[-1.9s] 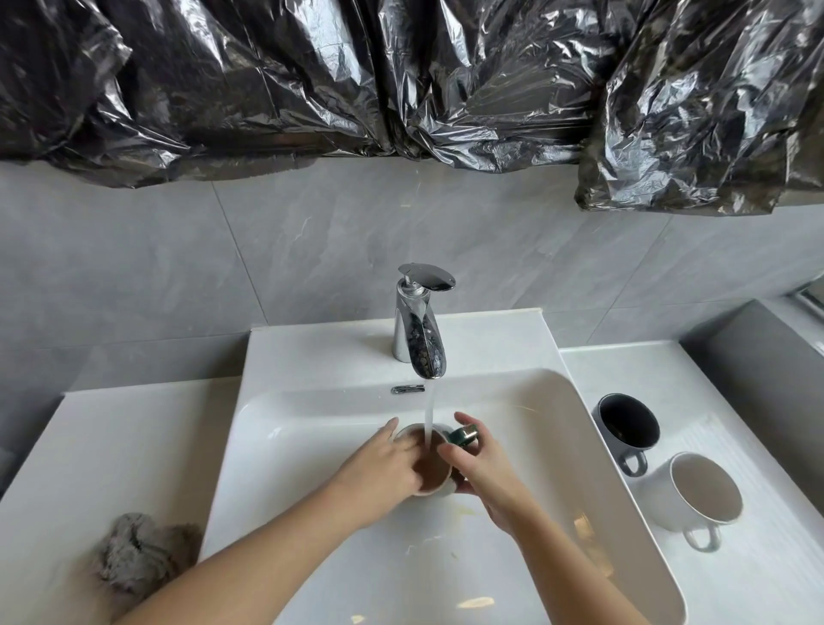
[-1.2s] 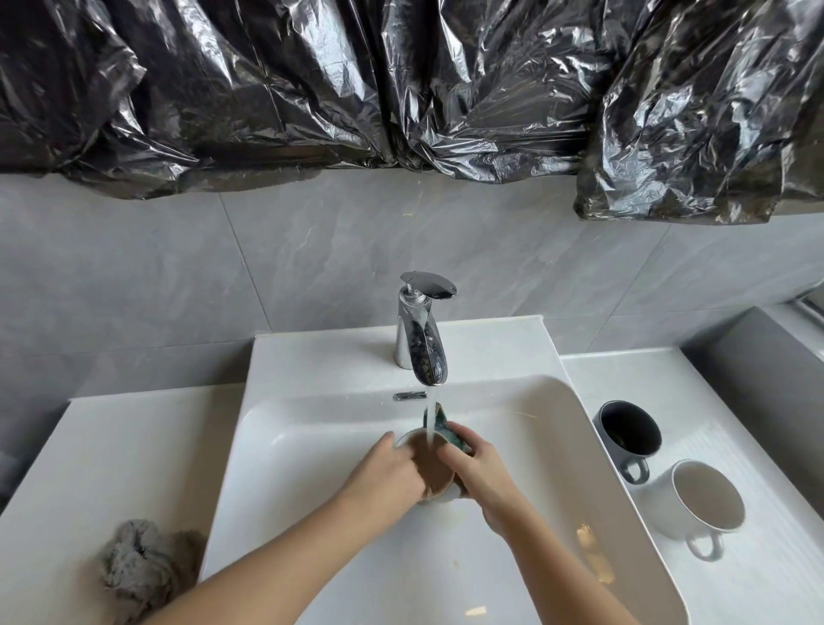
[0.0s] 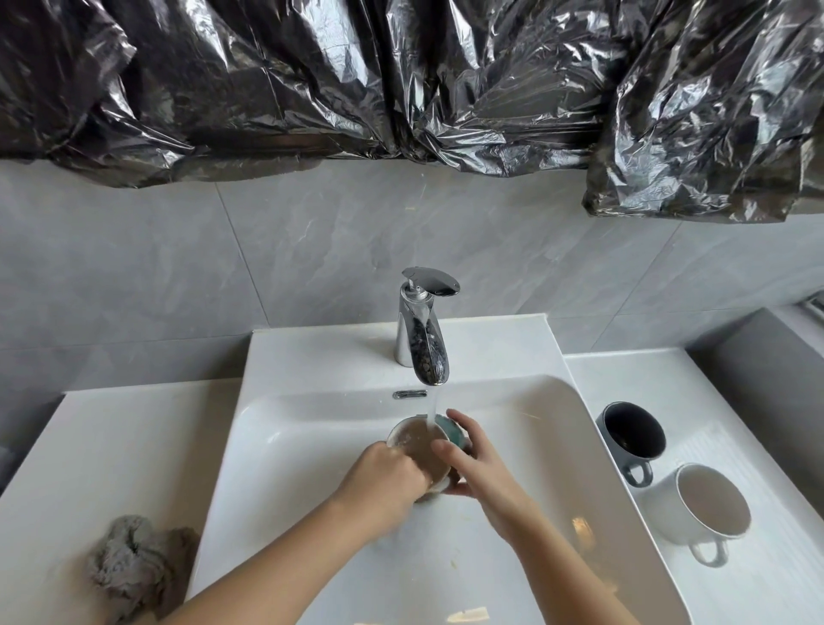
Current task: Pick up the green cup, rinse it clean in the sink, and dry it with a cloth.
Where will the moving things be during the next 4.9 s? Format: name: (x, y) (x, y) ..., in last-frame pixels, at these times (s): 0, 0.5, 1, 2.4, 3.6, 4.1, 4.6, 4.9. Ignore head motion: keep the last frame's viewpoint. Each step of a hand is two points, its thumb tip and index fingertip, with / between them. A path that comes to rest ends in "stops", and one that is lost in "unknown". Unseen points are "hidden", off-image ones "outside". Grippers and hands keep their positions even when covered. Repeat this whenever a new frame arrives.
green mug: (433, 452) (429, 466) (432, 459) (427, 458) (428, 443) (405, 439) (403, 436) (410, 446)
left hand: (392, 504)/(415, 488) (381, 498)/(412, 490) (454, 501)/(454, 467) (415, 428)/(432, 436) (400, 396)/(426, 414) (369, 409)/(391, 418) (370, 405)/(394, 419) (376, 409)/(394, 424)
right hand: (433, 446)/(440, 414) (431, 439)/(428, 424) (449, 428)/(434, 422) (440, 430)/(425, 419) (437, 417)/(432, 392) (425, 419)/(414, 397) (416, 407)/(405, 393) (424, 391)/(401, 410)

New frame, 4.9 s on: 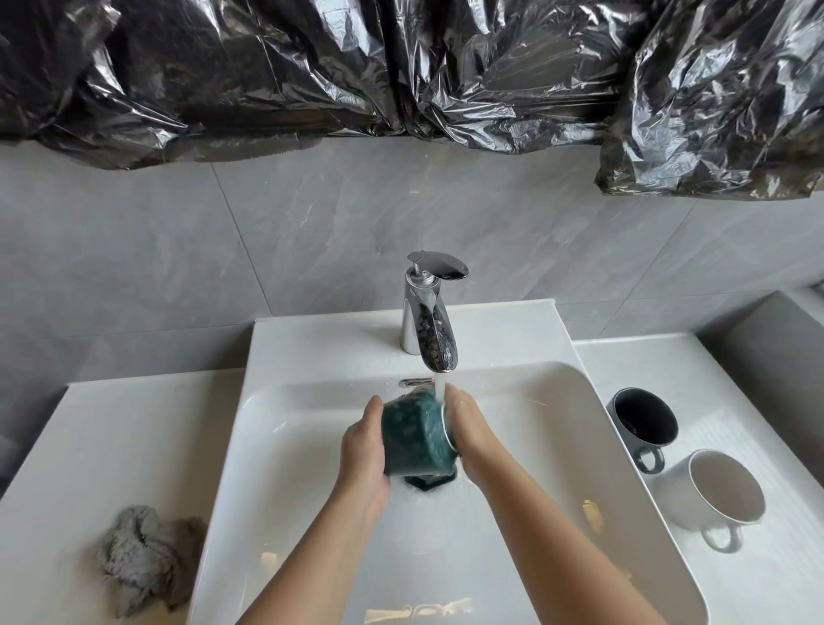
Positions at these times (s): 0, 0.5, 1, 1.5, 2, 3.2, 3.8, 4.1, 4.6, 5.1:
green mug: (417, 434) (414, 421) (431, 429) (440, 439) (439, 421) (454, 415) (429, 428) (437, 425) (433, 420) (447, 426)
left hand: (382, 397)/(401, 412) (368, 409)/(392, 415) (437, 390)/(426, 390) (420, 391)/(450, 424) (404, 386)/(427, 395) (422, 381)/(438, 384) (397, 396)/(420, 407) (382, 386)/(418, 394) (395, 395)/(420, 389) (391, 441)/(417, 445)
right hand: (431, 379)/(408, 398) (420, 425)/(429, 388) (453, 391)/(452, 400) (477, 395)/(480, 419) (477, 392)/(486, 434) (479, 414)/(492, 441) (466, 429)/(485, 464) (449, 452)/(477, 463) (436, 451)/(485, 458) (447, 466)/(489, 472)

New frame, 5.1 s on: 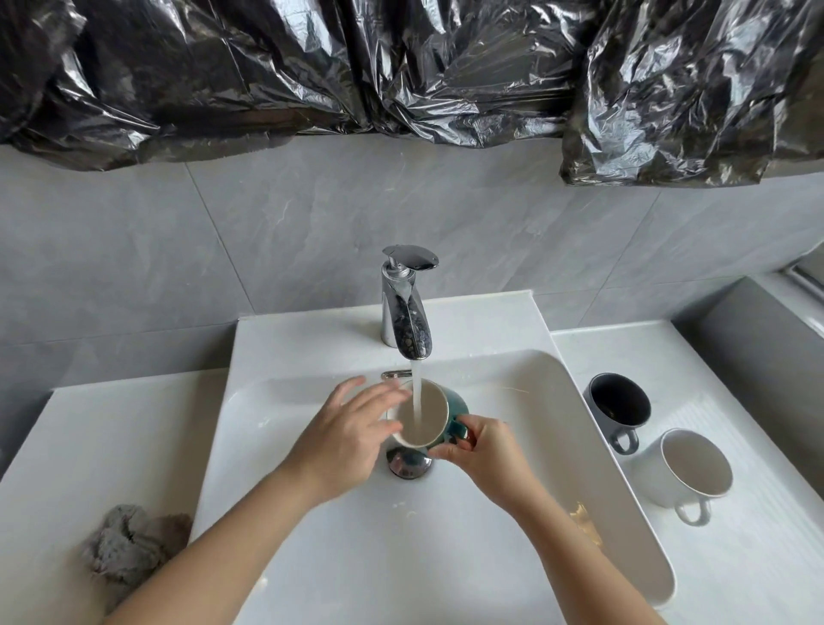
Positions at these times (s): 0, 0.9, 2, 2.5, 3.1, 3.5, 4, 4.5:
green mug: (426, 414) (399, 422) (404, 412) (414, 410) (406, 408) (413, 420) (396, 407) (396, 411)
left hand: (372, 430)/(397, 433) (405, 453)/(396, 451) (401, 384)/(408, 385) (409, 381)/(422, 386) (367, 372)/(393, 386) (397, 378)/(421, 403) (391, 372)/(394, 382) (372, 380)/(392, 393)
right hand: (428, 452)/(467, 456) (402, 389)/(423, 398) (416, 392)/(411, 367) (421, 385)/(414, 368) (439, 387)/(404, 414) (448, 388)/(426, 403) (409, 391)/(436, 398) (417, 378)/(429, 410)

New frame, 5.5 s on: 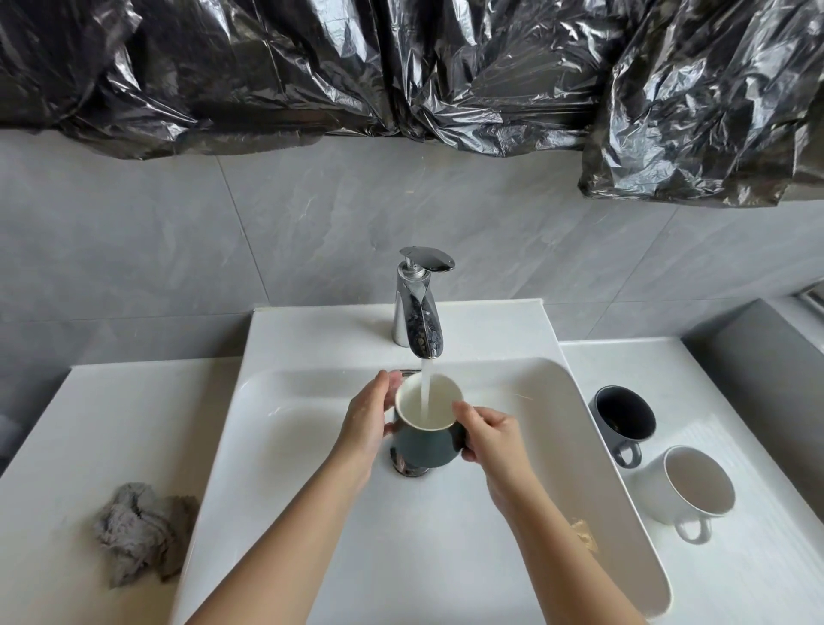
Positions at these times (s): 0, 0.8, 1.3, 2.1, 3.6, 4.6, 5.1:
left hand: (385, 373)/(411, 375) (385, 424)/(417, 405) (409, 444)/(433, 419) (410, 474)/(411, 458) (415, 459)/(421, 449) (435, 452)/(420, 445) (434, 312)/(436, 256)
right hand: (451, 404)/(471, 437) (450, 407)/(471, 442) (432, 411)/(467, 436) (439, 420)/(444, 383) (427, 416)/(425, 402) (451, 425)/(459, 460) (460, 412)/(485, 443)

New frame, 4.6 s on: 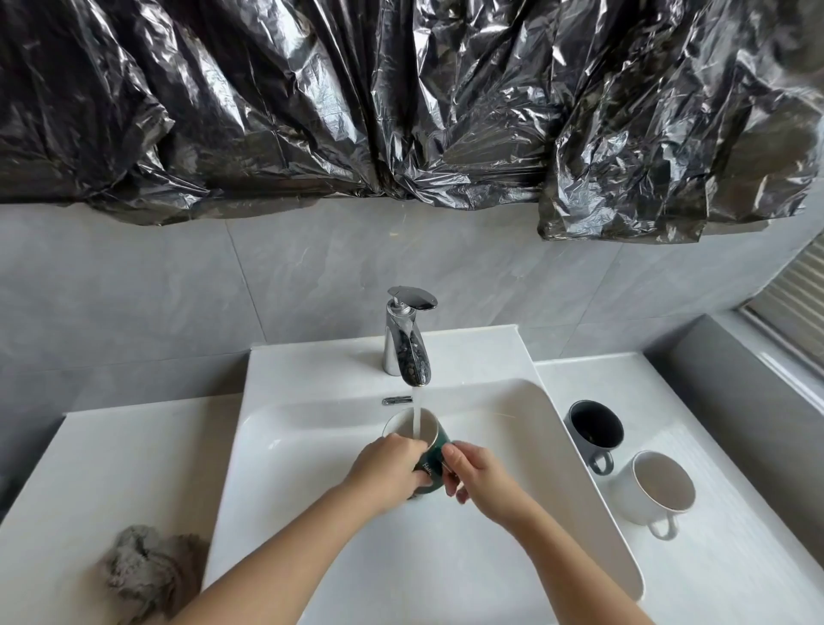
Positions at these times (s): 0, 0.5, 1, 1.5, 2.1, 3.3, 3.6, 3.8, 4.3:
green mug: (418, 447) (427, 447) (433, 442) (415, 465) (412, 453) (372, 470) (343, 473) (333, 483) (348, 492)
grey cloth: (152, 571) (152, 571) (152, 571) (152, 571) (152, 571) (152, 571) (152, 569) (154, 568) (224, 468)
left hand: (429, 471)/(415, 466) (422, 345)/(421, 296) (388, 396)/(395, 371) (400, 419)/(413, 462) (398, 448)/(405, 442) (271, 440)/(268, 432) (186, 527)/(181, 504) (171, 541)/(159, 536) (238, 480)/(199, 440)
right hand: (442, 446)/(451, 477) (450, 433)/(473, 460) (456, 431)/(476, 459) (426, 480)/(451, 495) (427, 493)/(447, 506) (385, 499)/(410, 523) (360, 494)/(389, 522) (353, 506)/(378, 534) (370, 508)/(397, 538)

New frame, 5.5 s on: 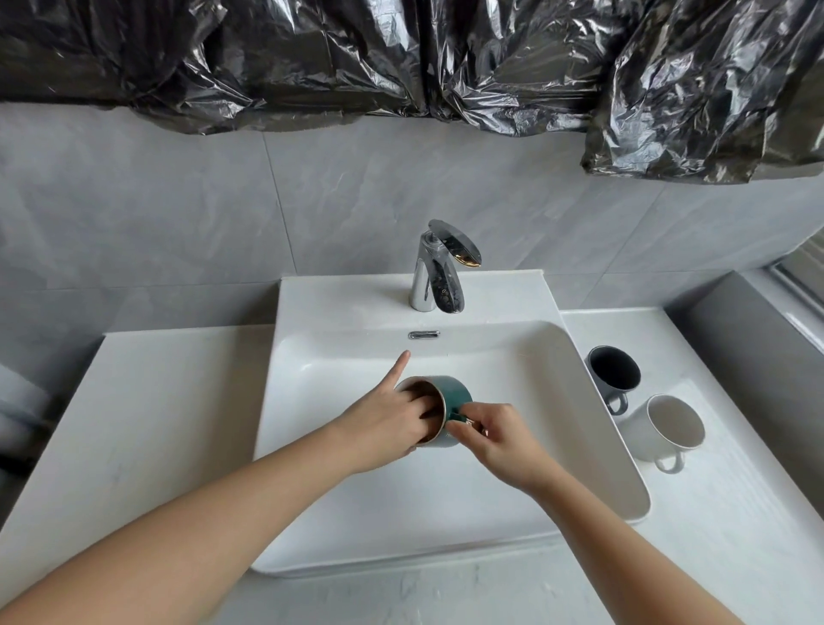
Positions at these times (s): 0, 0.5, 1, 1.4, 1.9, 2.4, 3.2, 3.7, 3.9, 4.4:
green mug: (435, 411) (437, 417) (432, 402) (456, 406) (449, 398) (454, 399) (472, 400) (467, 395) (475, 408) (479, 406)
grey cloth: hidden (428, 430) (428, 419) (428, 408) hidden hidden hidden hidden hidden hidden
left hand: (396, 441)/(412, 429) (436, 467)/(456, 424) (430, 405)/(448, 393) (448, 412)/(447, 388) (450, 405)/(463, 388) (451, 427)/(467, 411) (471, 431)/(488, 406) (464, 415)/(484, 390) (467, 436)/(485, 405) (474, 423)/(504, 395)
right hand: (450, 421)/(482, 439) (455, 433)/(477, 448) (470, 394)/(465, 379) (471, 383)/(438, 393) (452, 414)/(460, 359) (463, 377)/(439, 397) (489, 368)/(452, 391) (500, 358)/(453, 376) (500, 360)/(450, 403) (495, 387)/(481, 364)

